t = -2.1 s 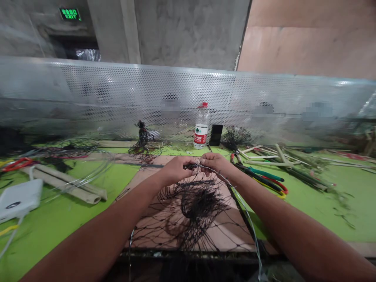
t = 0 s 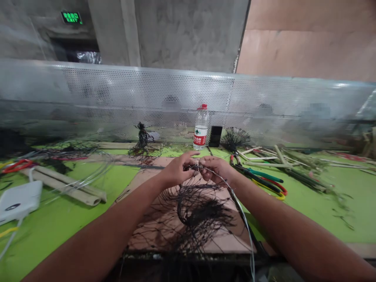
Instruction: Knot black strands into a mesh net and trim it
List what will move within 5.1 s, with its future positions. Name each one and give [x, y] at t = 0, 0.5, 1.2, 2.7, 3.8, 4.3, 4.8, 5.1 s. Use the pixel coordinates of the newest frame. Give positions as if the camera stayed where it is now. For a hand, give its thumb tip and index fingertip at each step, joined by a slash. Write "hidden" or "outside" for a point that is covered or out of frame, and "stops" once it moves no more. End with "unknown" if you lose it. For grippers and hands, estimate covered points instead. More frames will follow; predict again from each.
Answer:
left hand: [195, 173]/[200, 153] [196, 175]/[202, 159] [196, 175]/[202, 159] [195, 175]/[200, 172] [194, 177]/[201, 171] [194, 176]/[202, 155] [197, 179]/[203, 158] [198, 180]/[203, 160]
right hand: [201, 163]/[202, 164] [202, 165]/[208, 170] [198, 167]/[203, 171] [199, 172]/[198, 171] [199, 171]/[199, 169] stops

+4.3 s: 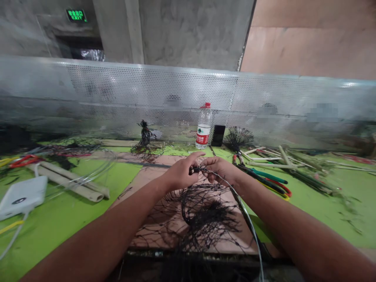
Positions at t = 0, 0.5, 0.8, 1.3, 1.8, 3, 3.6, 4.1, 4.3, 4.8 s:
black mesh net on a wire hoop: [202, 215] [202, 215] [203, 215] [202, 214] [202, 215] [201, 210] [198, 206] stops
left hand: [196, 176]/[205, 154] [200, 178]/[206, 157] [200, 180]/[206, 159] [199, 176]/[205, 158] [202, 173]/[206, 164] [197, 167]/[198, 167] [200, 170]/[195, 169] [198, 168]/[194, 169] [198, 170]/[196, 170] [197, 174]/[195, 175]
right hand: [203, 169]/[201, 169] [202, 169]/[202, 169] [201, 168]/[201, 170] [200, 167]/[200, 168] [202, 169]/[201, 167] [207, 158]/[209, 169] [205, 179]/[204, 182] [202, 177]/[201, 180] [202, 166]/[205, 171] [195, 173]/[193, 175]

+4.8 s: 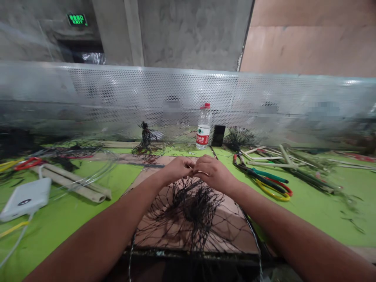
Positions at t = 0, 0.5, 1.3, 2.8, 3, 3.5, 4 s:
left hand: [197, 174]/[195, 175] [197, 175]/[194, 175] [197, 168]/[195, 167] [193, 172]/[188, 176] [194, 173]/[188, 177] [193, 175]/[191, 181] [194, 173]/[192, 180]
right hand: [195, 173]/[193, 175] [195, 174]/[193, 177] [201, 161]/[204, 164] [197, 168]/[197, 172] [200, 164]/[202, 169] [195, 174]/[196, 176] [196, 170]/[199, 173]

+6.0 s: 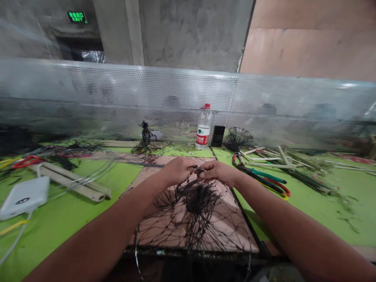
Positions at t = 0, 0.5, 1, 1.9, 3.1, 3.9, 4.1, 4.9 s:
right hand: [201, 177]/[198, 176] [199, 180]/[200, 183] [199, 179]/[202, 179] [198, 172]/[204, 180] [198, 168]/[196, 167] [199, 168]/[200, 171] [198, 173]/[201, 178] [195, 171]/[201, 174]

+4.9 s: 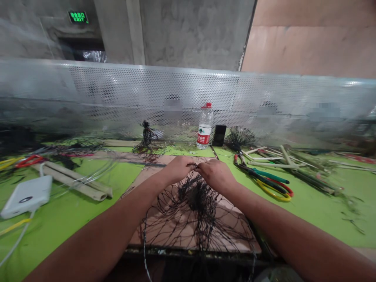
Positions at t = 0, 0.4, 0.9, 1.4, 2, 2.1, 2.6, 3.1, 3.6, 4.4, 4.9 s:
black mesh net on a wire hoop: [200, 201] [201, 204] [199, 200] [199, 200] [198, 202] [199, 202] [197, 197] [195, 196] [198, 195] [186, 179] [157, 181]
left hand: [195, 168]/[194, 173] [197, 169]/[199, 173] [192, 166]/[190, 171] [193, 166]/[193, 170] [194, 169]/[196, 172] [194, 172]/[195, 175] [191, 166]/[191, 169] [190, 164]/[193, 162] [188, 160]/[181, 166] [164, 136]/[163, 143] [161, 137]/[167, 140]
right hand: [196, 171]/[202, 173] [199, 167]/[205, 172] [199, 170]/[194, 165] [203, 168]/[201, 170] [201, 168]/[204, 174] [199, 173]/[203, 177] [207, 159]/[208, 167] [208, 167]/[210, 171] [209, 160]/[211, 163] [204, 179]/[195, 170] [216, 191]/[200, 179]

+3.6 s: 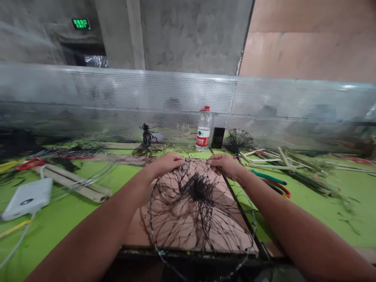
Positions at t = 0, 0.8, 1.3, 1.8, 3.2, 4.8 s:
black mesh net on a wire hoop: [197, 196] [185, 180] [157, 183] [174, 208] [183, 198] [205, 177]
left hand: [187, 162]/[180, 168] [163, 138]/[162, 145] [161, 139]/[167, 142] [187, 151]/[189, 154] [180, 146]/[180, 150] [178, 162]/[178, 164]
right hand: [208, 161]/[209, 165] [203, 180]/[194, 172] [214, 192]/[199, 181] [196, 177]/[189, 175] [193, 180]/[201, 177] [224, 142]/[229, 149]

